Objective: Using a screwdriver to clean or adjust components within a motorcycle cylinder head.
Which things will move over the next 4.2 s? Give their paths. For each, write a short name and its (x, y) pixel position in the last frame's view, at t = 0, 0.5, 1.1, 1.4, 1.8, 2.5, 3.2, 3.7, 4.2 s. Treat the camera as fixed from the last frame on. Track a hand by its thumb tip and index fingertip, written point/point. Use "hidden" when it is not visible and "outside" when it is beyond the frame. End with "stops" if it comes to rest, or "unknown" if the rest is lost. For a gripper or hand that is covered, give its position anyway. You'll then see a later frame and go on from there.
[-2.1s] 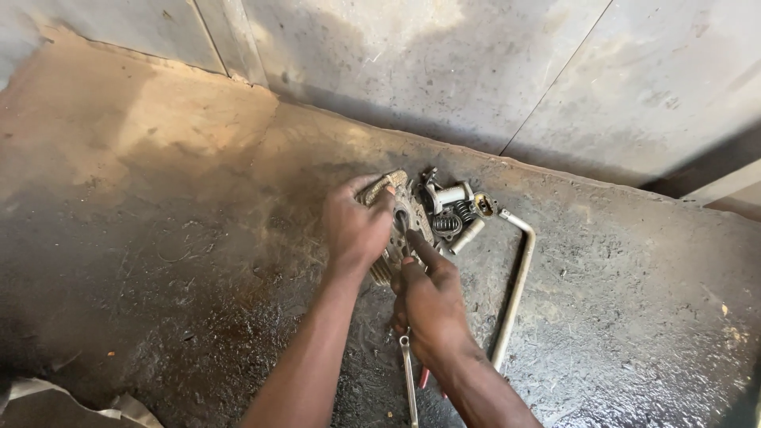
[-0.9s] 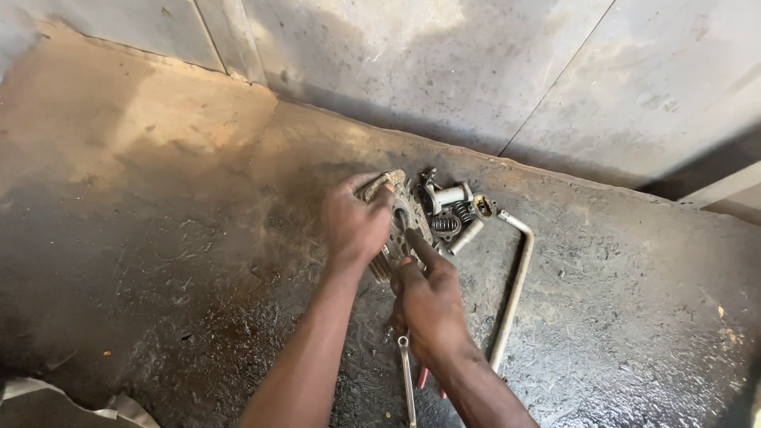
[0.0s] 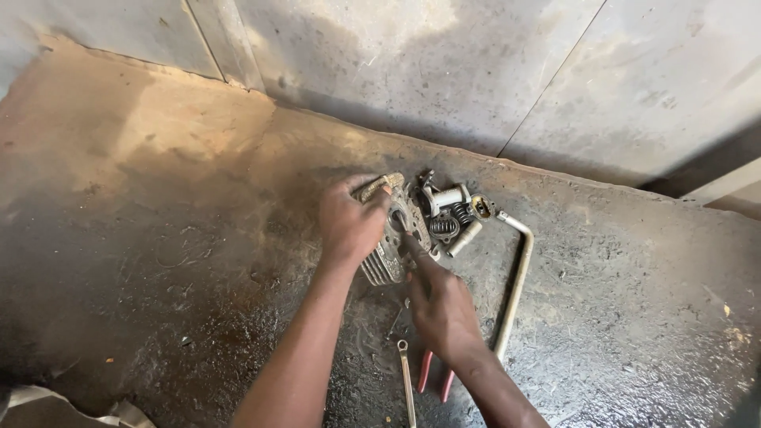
thin metal screwdriver: (404, 235) (404, 233) (403, 234) (398, 231) (405, 238) (416, 251) (405, 255) (412, 254) (421, 262)

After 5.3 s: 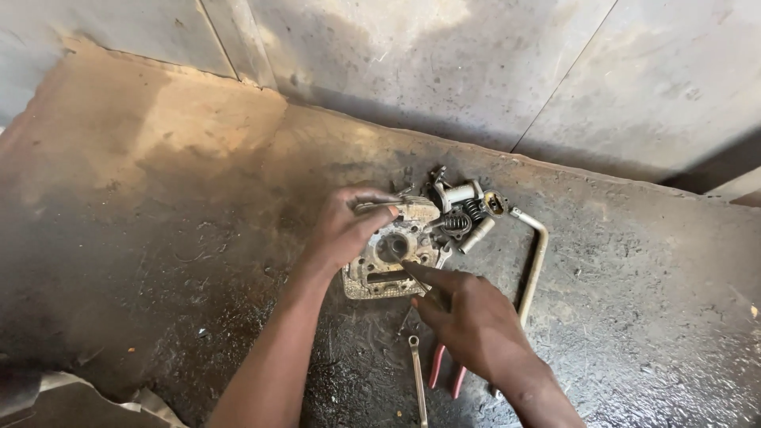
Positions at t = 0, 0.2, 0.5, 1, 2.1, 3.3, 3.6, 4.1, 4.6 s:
thin metal screwdriver: (415, 278) (404, 275) (415, 279) (429, 262) (436, 247) (433, 238) (427, 241) (430, 236) (442, 239)
left hand: (394, 214)/(397, 205) (404, 223)/(406, 214) (402, 224)/(403, 211) (403, 217)/(407, 208) (417, 210)/(416, 199) (407, 211)/(406, 200) (416, 214)/(415, 202) (405, 212)/(407, 202) (411, 211)/(405, 199)
right hand: (410, 305)/(405, 267) (414, 311)/(392, 265) (420, 307)/(407, 272) (426, 287)/(422, 287) (440, 273)/(440, 239) (439, 274)/(432, 248) (433, 274)/(423, 252) (433, 267)/(428, 256) (451, 261)/(446, 238)

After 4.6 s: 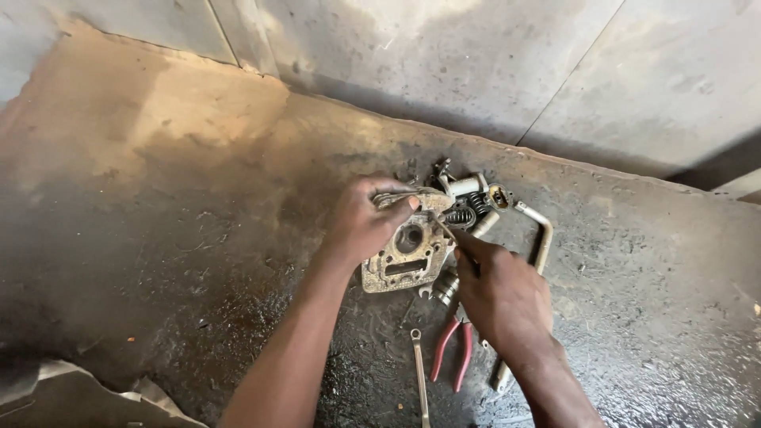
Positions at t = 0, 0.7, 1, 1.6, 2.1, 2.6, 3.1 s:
thin metal screwdriver: (447, 232) (436, 234) (435, 234) (432, 236) (438, 232) (431, 239) (433, 240)
right hand: (456, 254)/(451, 231) (447, 257)/(440, 241) (446, 259)/(442, 242) (445, 258)/(437, 249) (451, 258)/(442, 236) (444, 261)/(433, 250) (456, 269)/(446, 255)

